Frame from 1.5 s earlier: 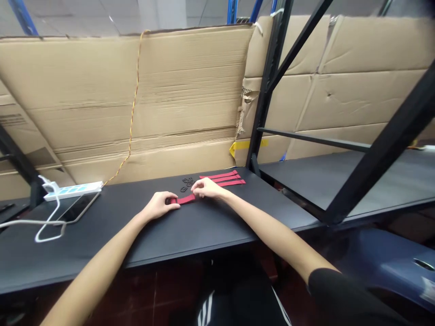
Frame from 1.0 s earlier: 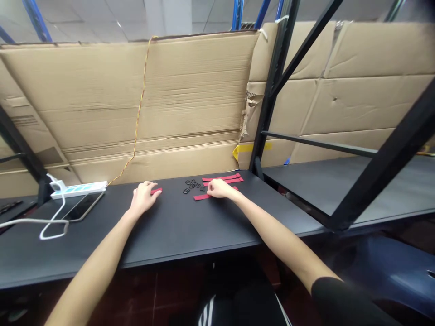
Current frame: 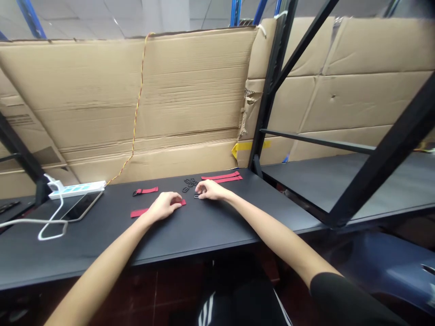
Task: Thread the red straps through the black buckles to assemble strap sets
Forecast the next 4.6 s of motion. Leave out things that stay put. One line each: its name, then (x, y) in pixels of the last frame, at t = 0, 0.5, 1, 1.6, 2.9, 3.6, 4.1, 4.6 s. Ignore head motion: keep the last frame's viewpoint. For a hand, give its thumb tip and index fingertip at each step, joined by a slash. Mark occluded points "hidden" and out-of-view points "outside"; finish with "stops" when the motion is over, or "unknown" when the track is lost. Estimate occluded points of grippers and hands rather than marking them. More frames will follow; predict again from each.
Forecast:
red strap: (158, 208) (173, 207) (177, 207) (182, 199) (179, 195) (180, 196) (178, 199) (187, 201)
black slider buckle: (197, 193) (189, 194) (186, 197) (185, 196) (183, 195) (183, 196) (183, 198) hidden
left hand: (181, 205)/(183, 204) (181, 201)/(181, 201) (185, 198)/(186, 196) (184, 196)/(184, 195) (187, 201)/(184, 194) (186, 201)/(184, 196) (188, 203)/(186, 194) (181, 201)/(182, 199)
right hand: (201, 198)/(197, 194) (192, 198)/(189, 194) (190, 202)/(186, 198) (187, 198)/(185, 194) (188, 197)/(187, 194) (186, 198)/(186, 196) (187, 198)/(186, 196) (196, 191)/(193, 187)

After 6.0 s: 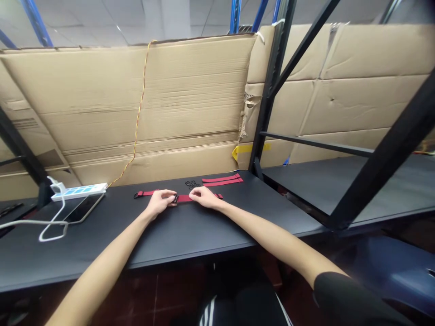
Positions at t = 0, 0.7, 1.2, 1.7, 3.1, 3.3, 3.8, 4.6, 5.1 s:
red strap: (186, 198) (183, 200) (173, 200) (180, 203) (185, 198) (185, 199) (183, 202) (185, 199) (179, 199)
black ring buckle: (175, 198) (186, 200) (174, 201) hidden hidden hidden hidden hidden hidden
left hand: (178, 197)/(177, 195) (182, 203)/(184, 198) (159, 187)/(161, 188) (181, 198)/(182, 196) (182, 198)/(182, 198) (182, 198)/(182, 199) (184, 199)/(183, 200) (184, 200)/(181, 198) (187, 202)/(186, 194)
right hand: (191, 197)/(190, 200) (188, 198)/(189, 202) (190, 202)/(189, 200) (188, 206)/(187, 201) (186, 205)/(186, 197) (186, 206)/(185, 198) (186, 206)/(183, 198) (187, 200)/(184, 198) (187, 199)/(184, 197)

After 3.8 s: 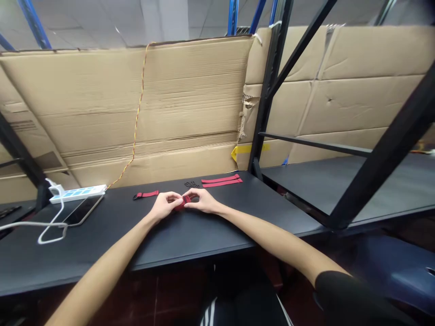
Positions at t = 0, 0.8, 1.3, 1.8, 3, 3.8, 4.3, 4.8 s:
red strap: (183, 203) (184, 200) (178, 201) (183, 196) (145, 201) stops
red strap: (223, 183) (223, 183) (223, 183) (223, 183) (190, 201) (172, 210) stops
black slider buckle: hidden hidden hidden (175, 198) (140, 202) stops
left hand: (184, 201)/(182, 201) (184, 201)/(181, 200) (187, 204)/(185, 196) (180, 203)/(180, 197) (186, 208)/(183, 210) (188, 211)/(192, 204) (189, 200)/(188, 200) (189, 196)/(189, 199)
right hand: (185, 208)/(183, 199) (187, 201)/(184, 199) (187, 201)/(184, 199) (191, 194)/(190, 194) (198, 193)/(196, 194) (195, 198)/(190, 192) (193, 193)/(192, 189) (193, 195)/(188, 190)

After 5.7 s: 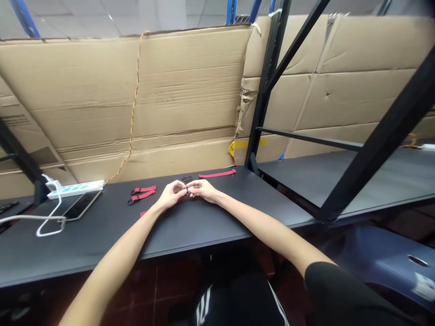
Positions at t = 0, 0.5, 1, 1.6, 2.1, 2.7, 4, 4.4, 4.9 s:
red strap: (167, 201) (182, 193) (182, 185) (183, 189) (179, 190) (190, 190) (184, 200) (185, 195) (188, 188)
black slider buckle: (187, 189) (186, 189) hidden hidden (184, 187) (201, 183) hidden hidden hidden
right hand: (189, 192)/(186, 188) (187, 190)/(185, 188) (188, 192)/(183, 188) (188, 190)/(190, 186) (190, 187)/(194, 185) (206, 180)/(203, 179) (187, 198)/(186, 195) (190, 195)/(187, 193) (190, 190)/(190, 190)

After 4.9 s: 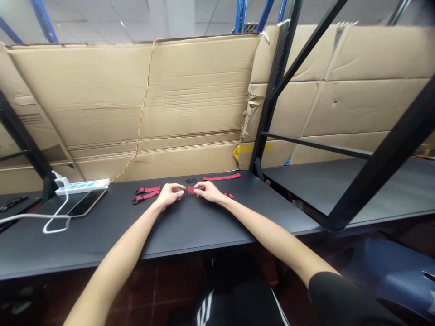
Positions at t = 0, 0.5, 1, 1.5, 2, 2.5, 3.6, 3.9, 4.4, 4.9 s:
red strap: (192, 190) (193, 193) (192, 191) (183, 195) (193, 190) (195, 191) (188, 191) (191, 187) (172, 196) (155, 199)
red strap: (222, 177) (222, 177) (222, 177) (222, 177) (222, 177) (222, 177) (222, 177) (222, 177) (221, 179) (188, 193)
black slider buckle: hidden hidden hidden (197, 194) hidden hidden (193, 190) (183, 188) hidden hidden
black ring buckle: (186, 191) (188, 193) (187, 196) (187, 198) hidden hidden hidden hidden hidden (144, 203)
left hand: (185, 194)/(186, 190) (189, 192)/(190, 189) (190, 194)/(190, 195) (169, 180)/(172, 181) (191, 191)/(191, 189) (193, 193)/(191, 192) (191, 196)/(192, 188) (185, 193)/(186, 188) (167, 198)/(169, 199) (187, 199)/(188, 197)
right hand: (194, 192)/(194, 192) (194, 194)/(194, 196) (192, 194)/(191, 192) (198, 201)/(197, 195) (194, 196)/(190, 187) (190, 199)/(188, 193) (195, 190)/(194, 187) (197, 186)/(197, 185) (211, 182)/(214, 184) (196, 184)/(192, 183)

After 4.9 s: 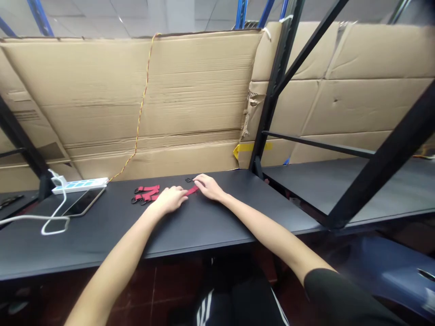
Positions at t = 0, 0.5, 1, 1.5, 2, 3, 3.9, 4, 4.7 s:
red strap: (188, 193) (171, 202) (166, 206) (168, 204) (170, 203) (184, 198) (187, 196) (187, 196) (184, 189)
black slider buckle: (193, 184) (193, 188) (193, 193) (190, 191) (191, 192) (191, 190) hidden hidden (188, 186)
left hand: (187, 198)/(188, 196) (190, 199)/(191, 200) (188, 203)/(190, 197) (187, 195)/(189, 196) (191, 195)/(191, 198) (191, 189)/(189, 189) (192, 192)/(188, 193) (192, 192)/(187, 190) (190, 192)/(188, 186)
right hand: (195, 183)/(191, 183) (197, 189)/(194, 186) (194, 196)/(191, 191) (194, 191)/(189, 188) (193, 192)/(191, 190) (192, 191)/(189, 190) (192, 193)/(186, 190) (193, 195)/(187, 190) (194, 189)/(196, 184)

